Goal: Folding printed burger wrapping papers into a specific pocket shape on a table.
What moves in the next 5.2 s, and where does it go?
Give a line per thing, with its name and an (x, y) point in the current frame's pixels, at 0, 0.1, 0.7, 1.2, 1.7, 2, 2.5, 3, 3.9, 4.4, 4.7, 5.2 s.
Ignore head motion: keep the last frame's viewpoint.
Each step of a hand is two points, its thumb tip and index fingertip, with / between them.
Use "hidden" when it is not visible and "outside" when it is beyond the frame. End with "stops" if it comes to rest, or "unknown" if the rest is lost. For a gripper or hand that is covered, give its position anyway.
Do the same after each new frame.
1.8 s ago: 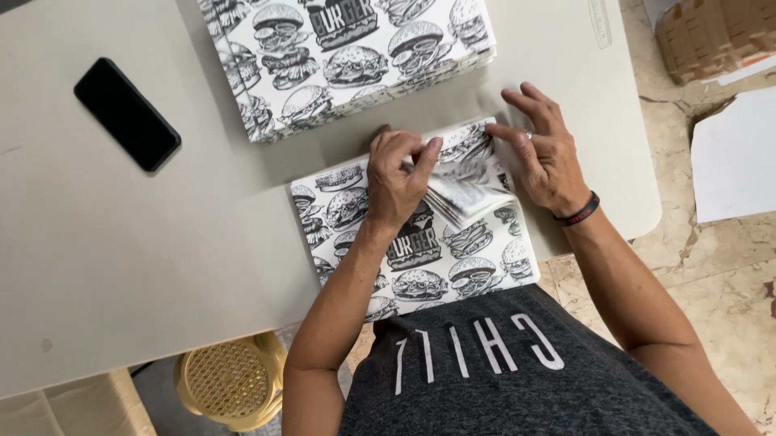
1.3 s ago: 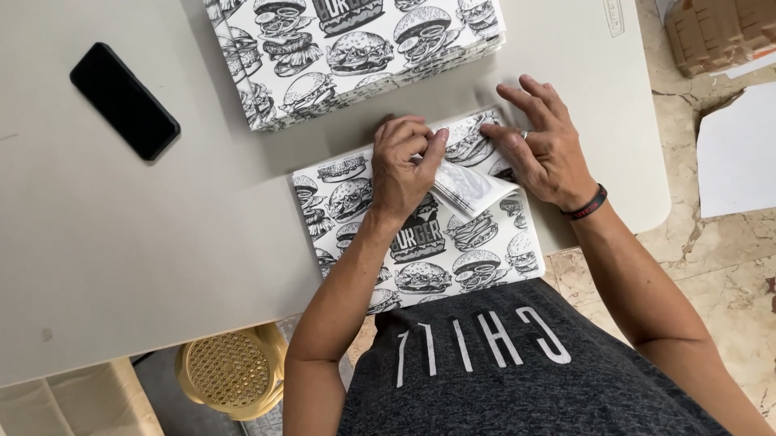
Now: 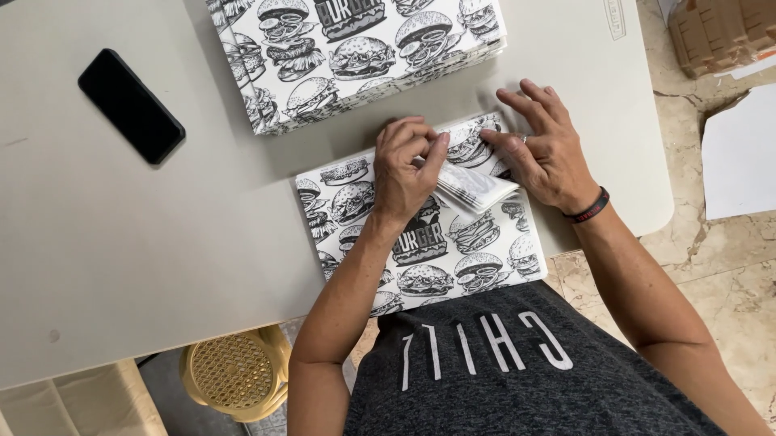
left hand: (445, 140)/(434, 159) (444, 140)/(429, 156) (444, 140)/(436, 156) (443, 139)/(435, 157) (443, 138)/(430, 137) (443, 137)/(434, 162) (439, 140)/(432, 152) (445, 138)/(432, 160) (443, 139)/(430, 157) (444, 139)/(432, 161) (443, 139)/(430, 157) (445, 139)/(431, 141)
right hand: (511, 143)/(484, 135) (516, 141)/(489, 132) (507, 143)/(482, 135) (522, 134)/(494, 125) (530, 130)/(498, 120) (519, 132)/(492, 127) (528, 132)/(497, 126) (514, 141)/(489, 130) (525, 130)/(498, 124) (513, 142)/(485, 134) (525, 132)/(494, 125) (521, 136)/(494, 126)

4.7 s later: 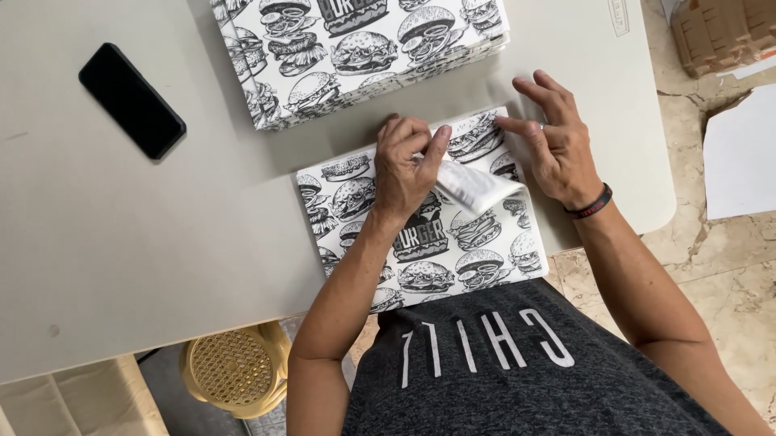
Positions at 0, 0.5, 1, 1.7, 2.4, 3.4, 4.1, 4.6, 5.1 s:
left hand: (446, 135)/(433, 153) (449, 135)/(434, 137) (448, 136)/(437, 157) (448, 135)/(436, 159) (447, 134)/(435, 158) (446, 134)/(435, 158) (444, 133)/(439, 153) (444, 134)/(434, 153) (445, 135)/(428, 154)
right hand: (529, 127)/(498, 121) (525, 131)/(497, 122) (515, 137)/(490, 126) (516, 135)/(491, 124) (521, 131)/(496, 122) (509, 135)/(486, 122) (517, 133)/(490, 127) (532, 130)/(498, 125) (520, 134)/(491, 126)

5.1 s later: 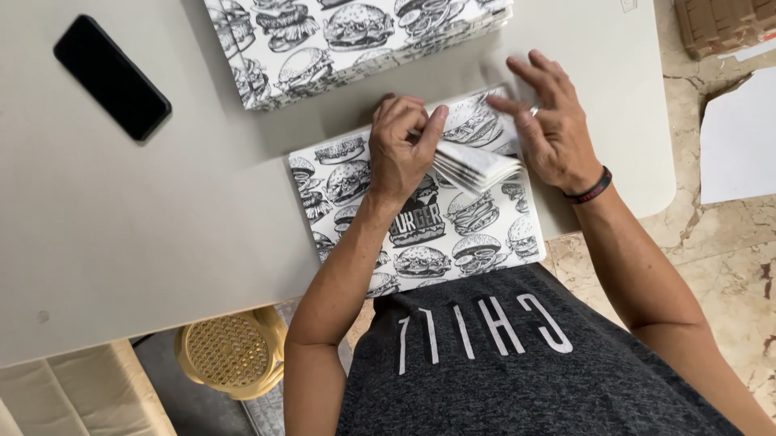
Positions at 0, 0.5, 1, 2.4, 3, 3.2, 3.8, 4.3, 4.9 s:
right hand: (522, 114)/(491, 106) (518, 113)/(490, 107) (530, 108)/(498, 104) (557, 180)/(663, 235) (549, 178)/(579, 239) (568, 175)/(582, 231) (713, 195)/(675, 240) (617, 167)/(593, 183) (530, 106)/(503, 86)

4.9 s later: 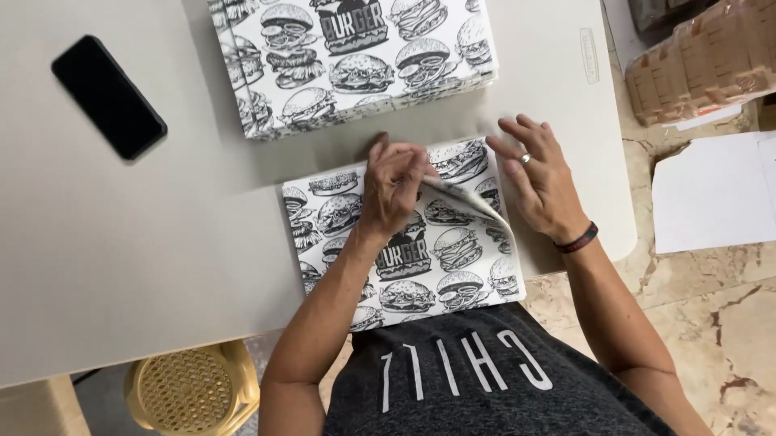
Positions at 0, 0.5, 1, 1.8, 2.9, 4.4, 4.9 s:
left hand: (424, 159)/(427, 184) (439, 157)/(430, 182) (443, 159)/(426, 182) (443, 159)/(431, 179) (444, 178)/(443, 176) (456, 179)/(452, 166) (448, 190)/(447, 192)
right hand: (511, 160)/(487, 140) (497, 164)/(475, 144) (509, 166)/(486, 137) (497, 167)/(472, 149) (474, 164)/(481, 167) (471, 173)/(481, 180) (477, 168)/(479, 172)

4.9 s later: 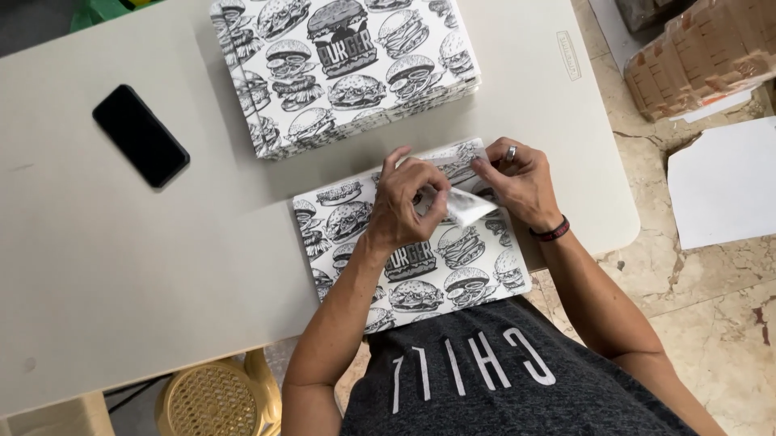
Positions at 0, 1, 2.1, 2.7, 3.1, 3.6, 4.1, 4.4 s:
left hand: (443, 190)/(443, 192) (415, 157)/(425, 192) (431, 163)/(420, 194) (440, 166)/(424, 170) (441, 162)/(428, 184) (440, 165)/(422, 188) (440, 160)/(423, 182) (437, 164)/(421, 171)
right hand: (468, 166)/(470, 170) (486, 160)/(471, 138) (491, 156)/(471, 146) (504, 152)/(475, 141) (486, 159)/(466, 154) (505, 153)/(475, 138) (488, 158)/(467, 155) (506, 151)/(475, 141)

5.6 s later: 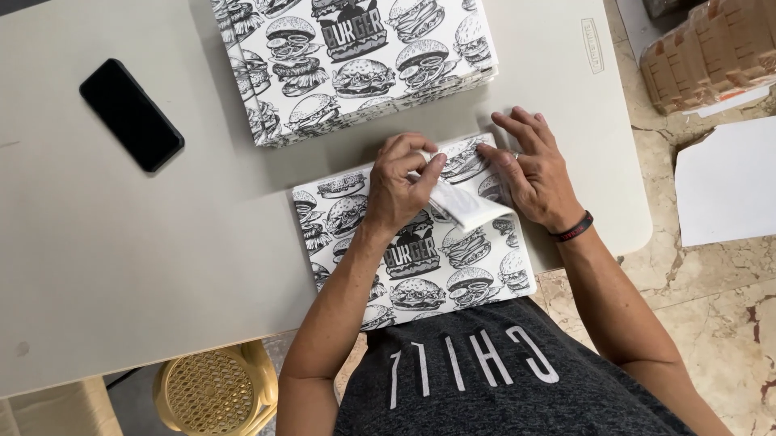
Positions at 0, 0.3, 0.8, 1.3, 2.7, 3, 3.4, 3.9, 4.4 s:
left hand: (442, 157)/(427, 182) (444, 159)/(424, 181) (442, 154)/(428, 181) (438, 156)/(424, 180) (440, 156)/(427, 174) (443, 153)/(426, 179) (443, 156)/(422, 181) (449, 169)/(445, 151) (455, 174)/(436, 174)
right hand: (501, 155)/(478, 149) (496, 164)/(470, 152) (501, 157)/(476, 150) (512, 151)/(482, 146) (515, 148)/(484, 145) (500, 155)/(477, 152) (504, 156)/(496, 132) (473, 168)/(483, 169) (474, 167)/(486, 173)

